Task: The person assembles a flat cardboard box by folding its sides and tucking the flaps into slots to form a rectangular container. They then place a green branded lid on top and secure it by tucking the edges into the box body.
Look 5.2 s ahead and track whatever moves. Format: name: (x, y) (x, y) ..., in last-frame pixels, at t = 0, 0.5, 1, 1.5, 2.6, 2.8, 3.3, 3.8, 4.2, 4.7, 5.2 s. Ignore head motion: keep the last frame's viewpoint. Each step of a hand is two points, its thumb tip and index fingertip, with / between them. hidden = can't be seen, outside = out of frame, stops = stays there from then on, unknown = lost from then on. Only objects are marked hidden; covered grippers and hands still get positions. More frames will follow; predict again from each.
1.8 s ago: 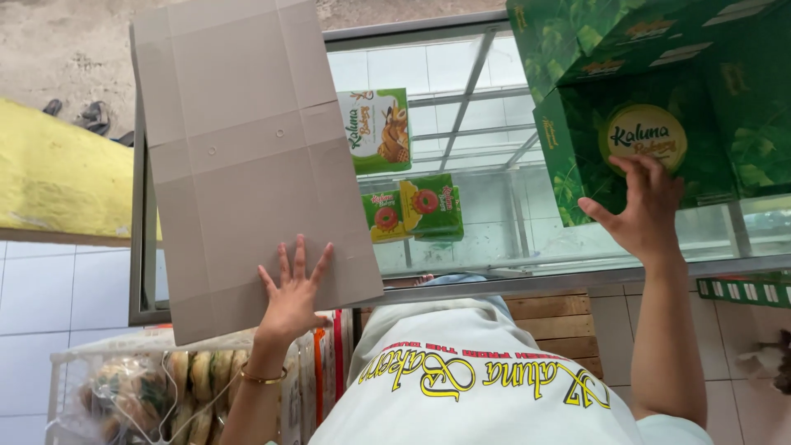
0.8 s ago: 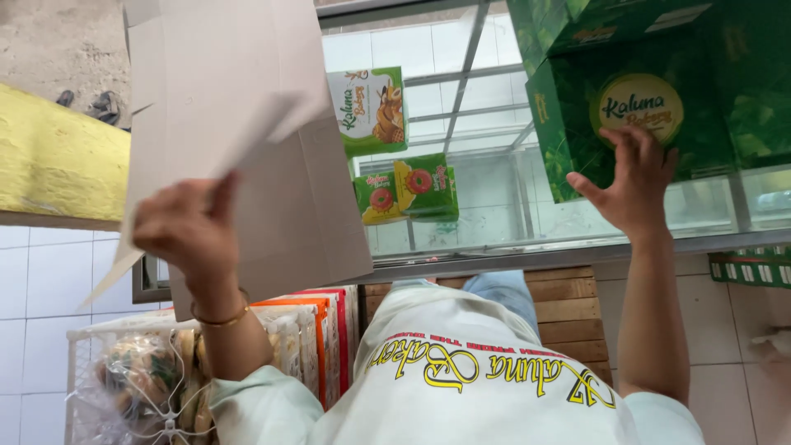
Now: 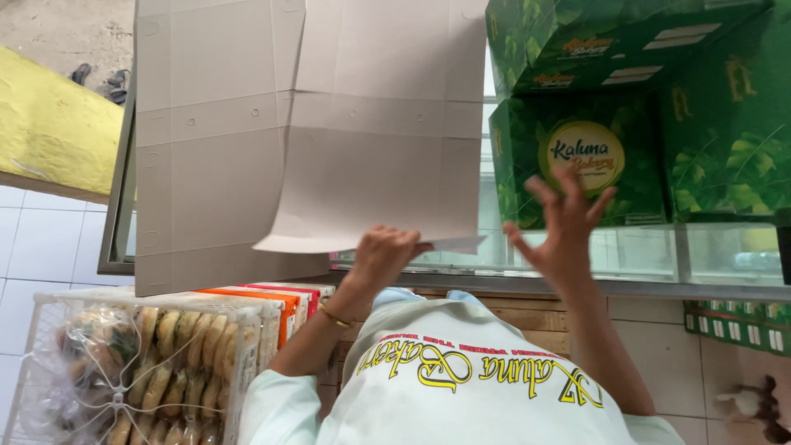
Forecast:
cardboard box blank with grey inside and green print: (386, 121) (411, 127) (413, 125) (403, 130) (327, 114) (297, 108) (211, 127) (220, 154) (298, 135) (283, 122) (281, 126)
left hand: (432, 248)/(409, 249) (437, 239)/(435, 235) (400, 272)/(373, 216) (382, 243)/(369, 221) (380, 195)/(364, 199) (343, 213)/(339, 215) (300, 257)/(290, 256) (267, 145)/(264, 147) (310, 96)/(300, 80) (318, 214)/(314, 141) (323, 205)/(312, 140)
right hand: (504, 227)/(532, 183) (440, 246)/(435, 208) (426, 277)/(407, 225) (414, 270)/(409, 228) (410, 240)/(419, 229) (391, 242)/(392, 225) (353, 260)/(340, 242) (308, 193)/(298, 158) (314, 164)/(314, 126) (317, 166)/(312, 130) (320, 169)/(316, 138)

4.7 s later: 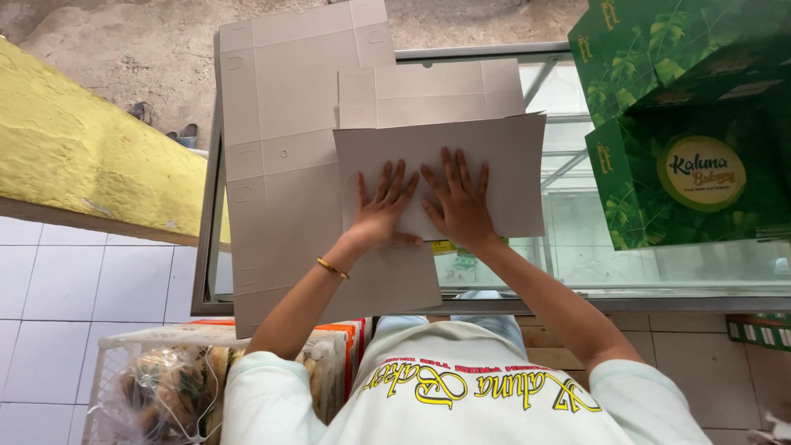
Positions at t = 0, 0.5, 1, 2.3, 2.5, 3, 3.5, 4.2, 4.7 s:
cardboard box blank with grey inside and green print: (439, 167) (436, 169) (433, 169) (433, 212) (466, 212) (470, 193) (368, 207) (361, 207) (360, 209)
left hand: (420, 251)/(414, 176) (426, 242)/(414, 175) (415, 207)/(401, 166) (455, 207)/(472, 215) (486, 248)/(518, 217) (434, 209)/(430, 172) (440, 250)/(429, 216) (408, 331)/(416, 312) (365, 308)/(364, 280)
right hand: (424, 202)/(423, 167) (423, 205)/(422, 174) (430, 207)/(425, 176) (517, 200)/(520, 185) (511, 196)/(512, 180) (493, 180)/(488, 163) (407, 210)/(426, 166) (389, 230)/(407, 190) (405, 169)/(413, 169)

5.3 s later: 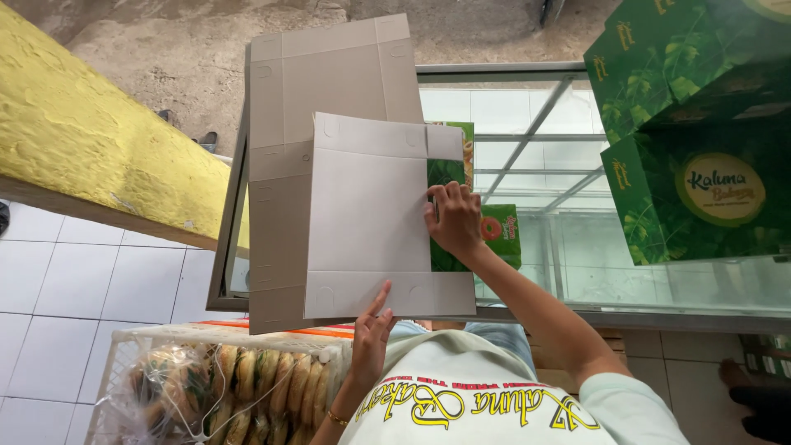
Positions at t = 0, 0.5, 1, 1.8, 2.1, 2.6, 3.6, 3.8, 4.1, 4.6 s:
cardboard box blank with grey inside and green print: (389, 218) (406, 196) (421, 202) (480, 211) (482, 212) (490, 220) (495, 230) (495, 228) (494, 226) (487, 240)
left hand: (390, 309)/(391, 281) (431, 305)/(433, 258) (425, 311)/(420, 273) (337, 204)/(309, 198) (339, 207)/(300, 202) (336, 213)/(306, 206) (403, 209)/(374, 166) (404, 210)/(372, 165) (400, 202)/(362, 159) (327, 162)/(333, 156)
right hand: (431, 206)/(432, 195) (478, 196)/(476, 178) (495, 212)/(498, 191) (641, 219)/(660, 175) (625, 231)/(648, 184) (644, 248)/(657, 202) (629, 272)/(646, 227) (626, 268)/(642, 223) (631, 267)/(648, 220) (659, 278)/(666, 233)

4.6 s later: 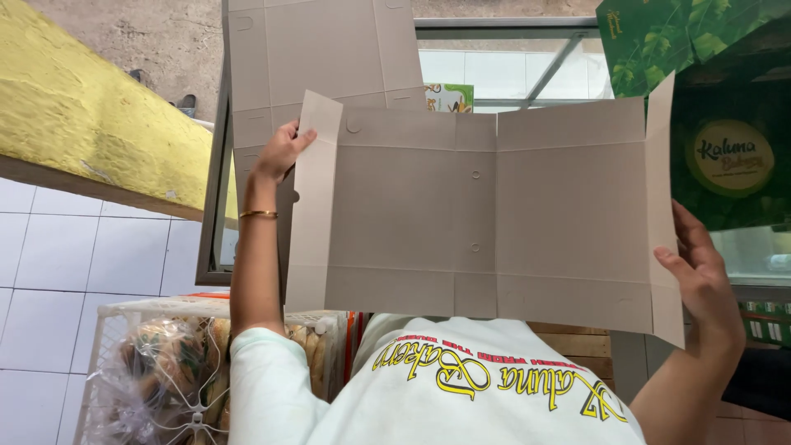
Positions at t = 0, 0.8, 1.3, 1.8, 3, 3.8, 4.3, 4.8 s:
cardboard box blank with grey inside and green print: (482, 213) (484, 210) (427, 199) (420, 198) (411, 200) stops
left hand: (313, 132)/(319, 125) (297, 164)/(295, 146) (262, 169)/(260, 164) (294, 188)/(249, 158) (288, 184)/(272, 158) (282, 183)/(274, 159) stops
right hand: (659, 250)/(669, 203) (729, 291)/(744, 227) (554, 215)/(572, 163) (361, 183)/(342, 143) (338, 182)/(308, 154) (325, 162)/(311, 146) (399, 109)/(388, 100) (437, 110)/(415, 77)

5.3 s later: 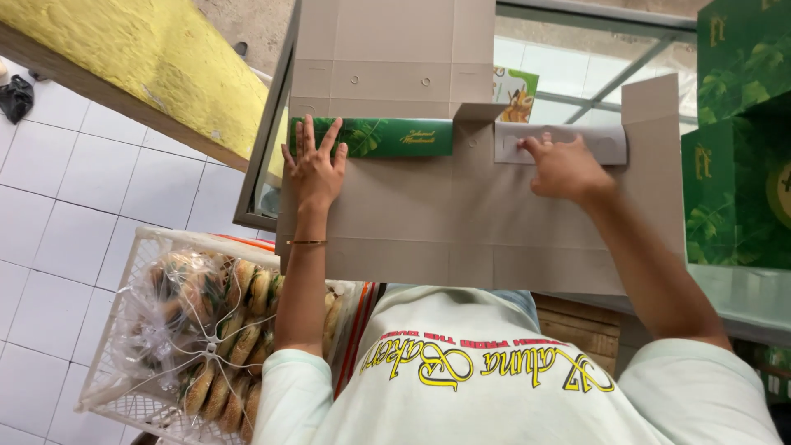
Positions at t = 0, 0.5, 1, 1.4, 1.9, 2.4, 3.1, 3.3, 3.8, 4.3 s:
cardboard box blank with grey inside and green print: (476, 183) (479, 184) (471, 195) (466, 190) (469, 190) (487, 201) (478, 204) stops
left hand: (343, 145)/(337, 118) (345, 143)/(339, 116) (559, 179)/(554, 133) (557, 179)/(555, 135) (555, 178)/(561, 135) (475, 306)/(485, 232) (473, 247)/(494, 216) (534, 262)/(510, 228) (515, 258)/(528, 256) (526, 251)/(541, 200)
right hand: (538, 180)/(525, 147) (547, 160)/(537, 138) (582, 139)/(572, 124) (625, 102)/(626, 78) (639, 170)/(618, 140) (616, 191)/(628, 138) (544, 304)/(550, 247) (536, 301)/(544, 250) (574, 283)/(566, 259) (592, 265)/(591, 217)

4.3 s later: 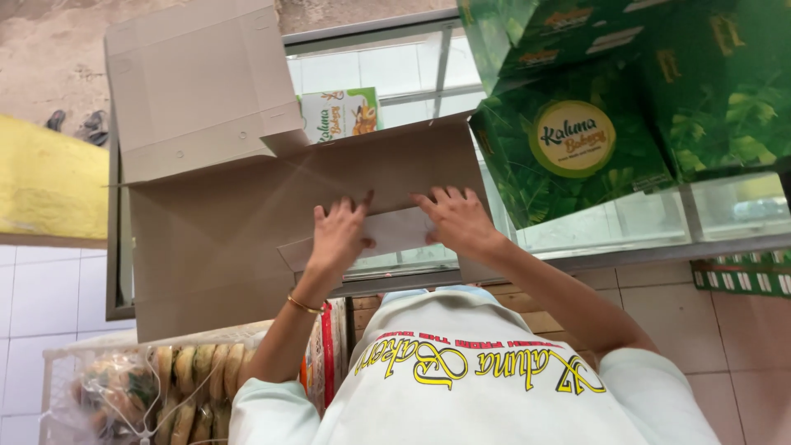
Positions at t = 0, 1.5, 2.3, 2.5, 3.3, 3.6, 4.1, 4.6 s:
cardboard box blank with grey inside and green print: (303, 220) (325, 211) (313, 198) (317, 202) (307, 194) (275, 188) (249, 182) (243, 151)
left hand: (372, 248)/(371, 196) (420, 246)/(407, 205) (400, 253)/(395, 227) (401, 260)/(395, 229) (369, 274)/(321, 254) (334, 290)/(299, 327) (232, 219)/(168, 230) (206, 181)/(139, 143)
right hand: (429, 241)/(413, 198) (430, 239)/(422, 205) (481, 252)/(468, 244) (462, 245)/(465, 230) (477, 229)/(473, 224) (458, 217)/(455, 212) (473, 204)/(466, 200) (482, 204)/(475, 199)

